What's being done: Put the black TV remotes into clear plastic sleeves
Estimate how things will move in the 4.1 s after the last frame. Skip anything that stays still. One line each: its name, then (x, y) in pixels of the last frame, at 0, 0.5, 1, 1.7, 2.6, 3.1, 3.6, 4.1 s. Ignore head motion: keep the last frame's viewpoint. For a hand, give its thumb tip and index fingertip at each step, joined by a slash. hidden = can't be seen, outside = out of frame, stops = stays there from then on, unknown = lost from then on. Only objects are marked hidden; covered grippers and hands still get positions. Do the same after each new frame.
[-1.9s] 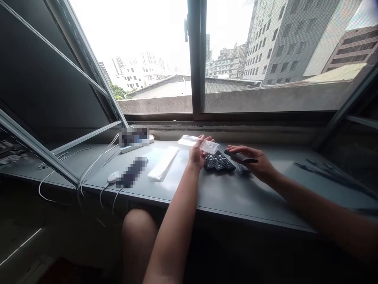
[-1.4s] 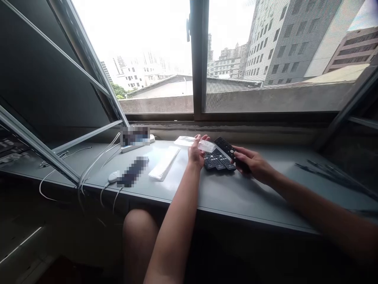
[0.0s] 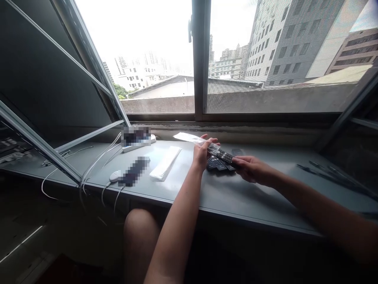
black TV remote: (225, 157) (222, 152) (223, 157) (221, 153) (216, 156) (214, 155) (215, 154) (211, 153)
clear plastic sleeve: (197, 141) (204, 140) (206, 138) (208, 138) (206, 145) (209, 145) (211, 146) (209, 149)
left hand: (214, 138)/(208, 134) (212, 136)/(210, 133) (218, 137)/(218, 137) (218, 137)/(220, 138) (208, 133)/(210, 134) (218, 135)/(217, 138) (219, 138)/(218, 136) (210, 133)/(210, 135)
right hand: (233, 159)/(234, 167) (232, 160)/(234, 166) (230, 176)/(225, 171) (230, 166)/(230, 171) (226, 172)/(226, 175) (222, 171)/(222, 173) (223, 167)/(223, 168) (223, 171)/(220, 160)

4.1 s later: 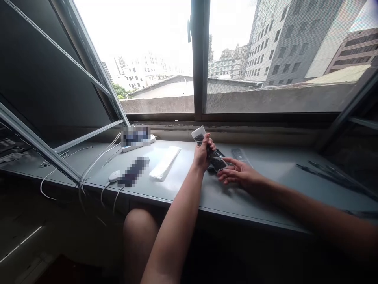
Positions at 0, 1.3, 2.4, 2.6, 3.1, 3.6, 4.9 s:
black TV remote: (211, 153) (219, 152) (223, 154) (216, 151) (223, 152) (226, 154) (225, 145)
clear plastic sleeve: (209, 149) (219, 151) (223, 152) (215, 149) (222, 152) (226, 152) (224, 144)
left hand: (209, 133)/(209, 135) (224, 138)/(225, 140) (217, 140)/(221, 139) (209, 139)/(217, 135) (224, 142)/(228, 139) (228, 148)/(237, 147) (226, 146)/(229, 141)
right hand: (223, 171)/(219, 160) (223, 165)/(223, 178) (227, 164)/(224, 169) (225, 175)/(218, 159) (226, 166)/(222, 173) (227, 171)/(228, 172) (229, 160)/(228, 147)

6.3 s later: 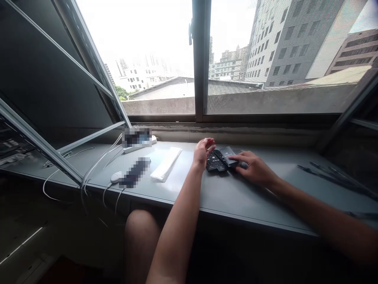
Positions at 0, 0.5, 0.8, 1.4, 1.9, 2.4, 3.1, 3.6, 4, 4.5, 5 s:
black TV remote: (210, 163) (207, 160) (207, 160) (203, 159) stops
left hand: (207, 140)/(212, 140) (220, 159)/(224, 157) (219, 158)/(226, 157) (211, 158)/(220, 157) (214, 157)/(222, 158) (216, 152)/(214, 152) (218, 156)/(214, 154) (218, 152)/(216, 157) (205, 146)/(202, 151) (192, 151)/(180, 150) (192, 150)/(180, 145)
right hand: (235, 166)/(228, 158) (234, 169)/(232, 161) (233, 167)/(230, 157) (233, 172)/(224, 160) (230, 174)/(225, 165) (228, 173)/(227, 165) stops

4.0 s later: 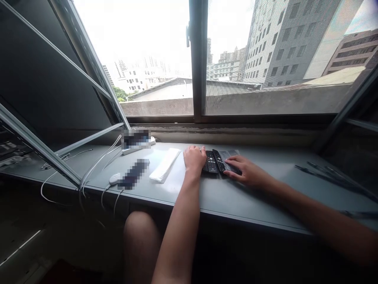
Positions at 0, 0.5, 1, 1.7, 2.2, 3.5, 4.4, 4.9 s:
clear plastic sleeve: (165, 164) (165, 164) (166, 164) (206, 148) (221, 153) (214, 137) (205, 142) (204, 143)
left hand: (203, 147)/(201, 151) (191, 151)/(179, 151) (191, 151)/(179, 146) (216, 147)/(218, 136) (235, 156)/(234, 147) (219, 133)/(223, 136) (211, 138)/(212, 143) (208, 136)/(208, 142)
right hand: (226, 172)/(222, 163) (226, 172)/(222, 163) (226, 172)/(222, 163) (226, 172)/(222, 161) (230, 163)/(227, 158) (235, 150)/(228, 145) (224, 156)/(217, 149) (223, 156)/(219, 148)

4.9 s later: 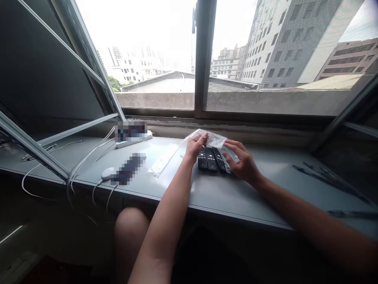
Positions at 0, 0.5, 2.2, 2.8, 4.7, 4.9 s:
left hand: (209, 132)/(208, 138) (210, 134)/(209, 140) (206, 131)/(208, 139) (200, 133)/(208, 135) (205, 132)/(204, 131) (208, 132)/(209, 133)
right hand: (224, 153)/(221, 145) (224, 154)/(221, 143) (221, 159)/(214, 150) (217, 164)/(212, 148) (215, 167)/(214, 144) (214, 168)/(212, 145)

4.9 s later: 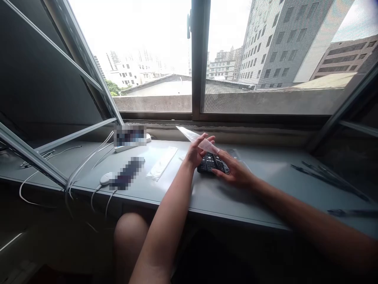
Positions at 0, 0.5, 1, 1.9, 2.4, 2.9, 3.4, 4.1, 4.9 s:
black TV remote: (219, 163) (219, 163) (219, 166) (219, 166) (220, 160) (222, 151) (219, 146) (228, 149) (228, 151)
clear plastic sleeve: (198, 140) (185, 140) stops
left hand: (206, 134)/(207, 135) (190, 133)/(192, 132) (194, 134)/(196, 134) (195, 134)/(197, 134) (195, 134)/(196, 134) (195, 134)/(196, 134) (195, 134)/(196, 134) (192, 135)/(191, 133) (193, 135)/(192, 132)
right hand: (213, 171)/(211, 147) (213, 175)/(206, 156) (213, 176)/(205, 160) (216, 177)/(208, 159) (218, 162)/(210, 156) (230, 145)/(228, 147) (230, 151)/(228, 146) (231, 148)/(222, 149) (229, 148)/(220, 148)

